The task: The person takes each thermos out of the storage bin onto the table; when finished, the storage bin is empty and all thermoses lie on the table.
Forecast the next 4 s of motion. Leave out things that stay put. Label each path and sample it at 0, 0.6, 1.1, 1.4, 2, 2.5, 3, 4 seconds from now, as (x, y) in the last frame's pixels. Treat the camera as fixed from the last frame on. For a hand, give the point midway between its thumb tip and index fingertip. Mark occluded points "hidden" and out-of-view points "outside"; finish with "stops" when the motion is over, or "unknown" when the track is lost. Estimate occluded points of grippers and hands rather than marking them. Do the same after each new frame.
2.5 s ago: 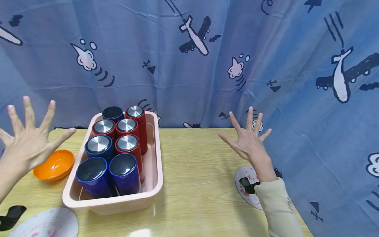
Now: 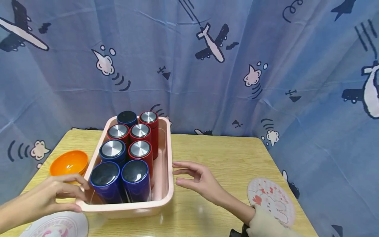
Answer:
right hand: (181, 171) (167, 173) (157, 173) (155, 172) (156, 174) (155, 173) (153, 174) (148, 180)

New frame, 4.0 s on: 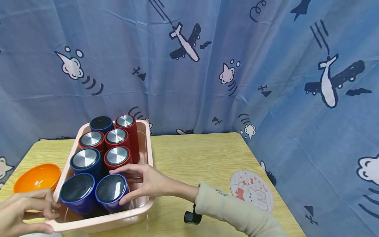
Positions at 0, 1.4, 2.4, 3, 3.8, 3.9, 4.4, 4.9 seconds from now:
glossy blue thermos with black lid: (114, 195) (120, 192) (128, 181) (130, 166) (146, 139) (150, 137) (171, 132) (180, 136)
right hand: (125, 187) (131, 182) (138, 166) (141, 144) (159, 112) (164, 108) (186, 104) (194, 114)

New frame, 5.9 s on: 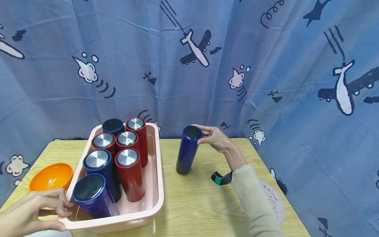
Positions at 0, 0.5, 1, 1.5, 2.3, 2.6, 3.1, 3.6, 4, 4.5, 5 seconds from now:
glossy blue thermos with black lid: (188, 150) (182, 145) (178, 141) (176, 139) stops
right hand: (201, 134) (195, 130) (191, 127) (188, 124) (189, 123) (189, 123) (198, 122) (205, 125) (208, 128) (207, 136) (202, 144)

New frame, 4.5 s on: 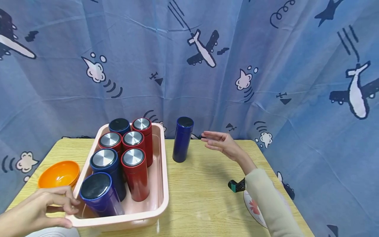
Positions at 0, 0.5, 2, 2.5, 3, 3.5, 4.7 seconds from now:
right hand: (213, 137) (208, 145) (171, 163) (160, 159) (153, 154) (150, 155) (148, 159)

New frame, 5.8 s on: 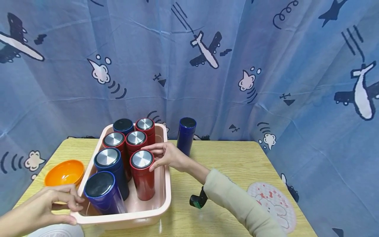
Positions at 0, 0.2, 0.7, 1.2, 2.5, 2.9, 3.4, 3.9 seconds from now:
red thermos with silver lid: (143, 175) (144, 175) (145, 172) (146, 167) (148, 161) (150, 158) (153, 149) (161, 138)
right hand: (153, 158) (154, 157) (155, 154) (155, 148) (157, 140) (159, 136) (165, 126) (173, 110)

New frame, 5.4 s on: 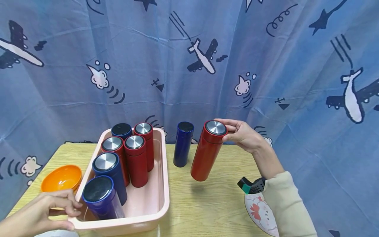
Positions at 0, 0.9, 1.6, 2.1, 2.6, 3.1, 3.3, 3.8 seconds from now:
red thermos with silver lid: (208, 151) (223, 152) (216, 150) (208, 147) (204, 145) stops
right hand: (223, 130) (239, 136) (229, 135) (221, 132) (216, 129) (218, 128) (218, 129) (223, 129)

